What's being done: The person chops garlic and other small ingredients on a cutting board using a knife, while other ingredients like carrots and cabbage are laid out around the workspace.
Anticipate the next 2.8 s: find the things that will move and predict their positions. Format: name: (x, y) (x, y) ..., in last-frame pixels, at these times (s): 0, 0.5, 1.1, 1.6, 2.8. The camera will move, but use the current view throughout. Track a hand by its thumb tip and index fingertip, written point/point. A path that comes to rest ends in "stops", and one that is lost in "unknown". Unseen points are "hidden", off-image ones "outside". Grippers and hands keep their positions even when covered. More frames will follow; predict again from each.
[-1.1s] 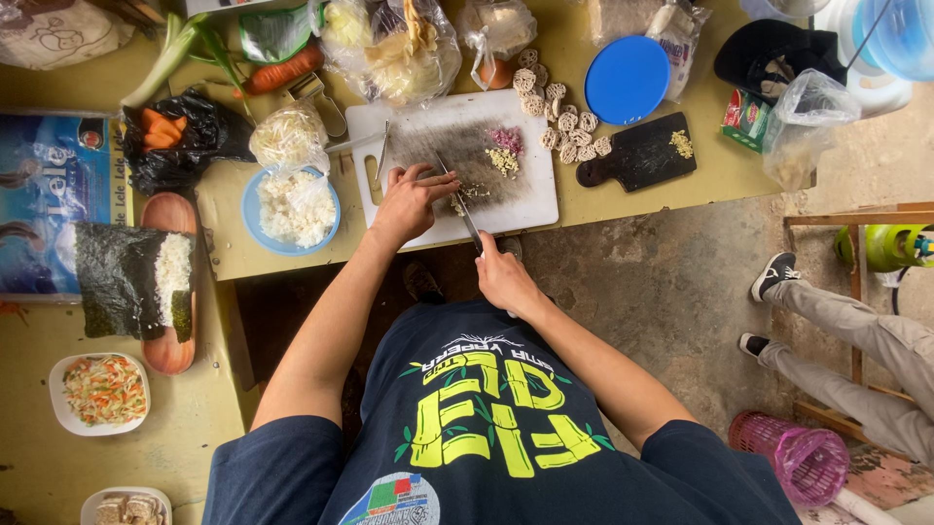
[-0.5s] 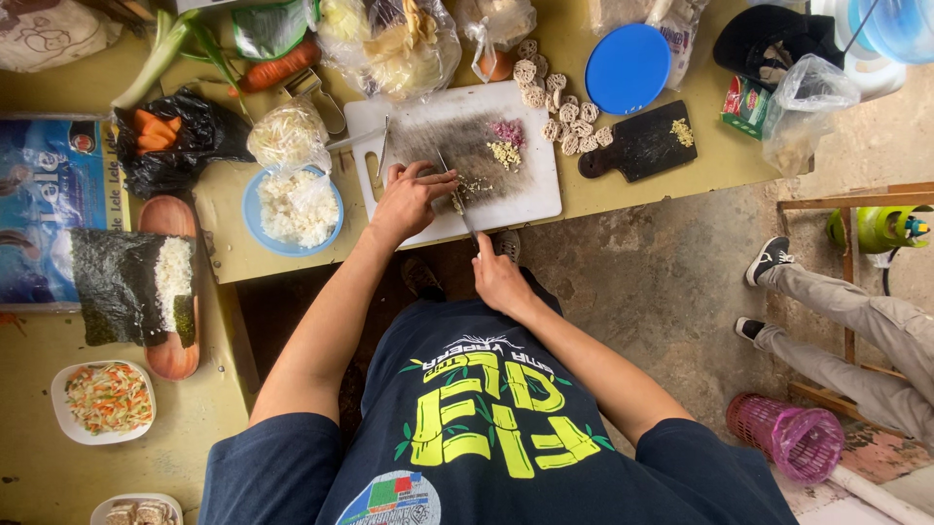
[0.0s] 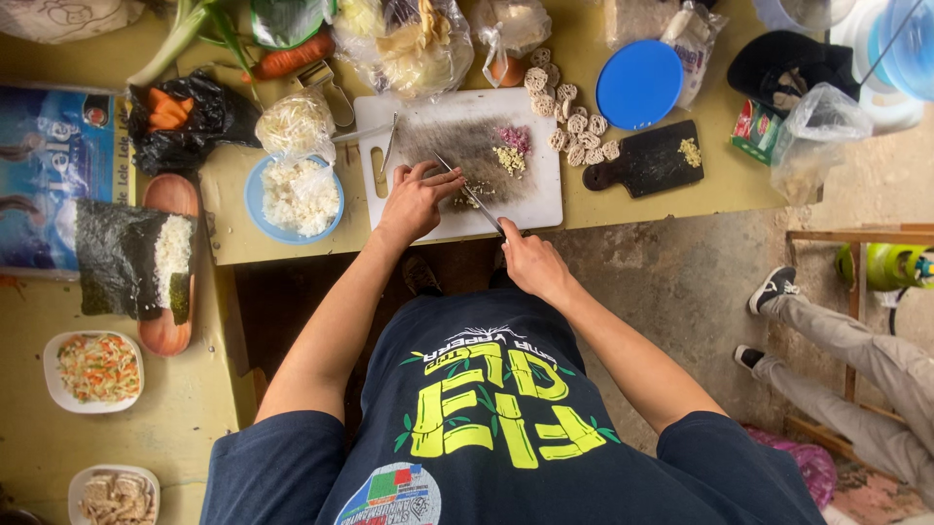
right hand: (505, 247)/(505, 218) (501, 243)/(493, 206) (509, 237)/(491, 196) (518, 223)/(493, 188) (514, 225)/(493, 186)

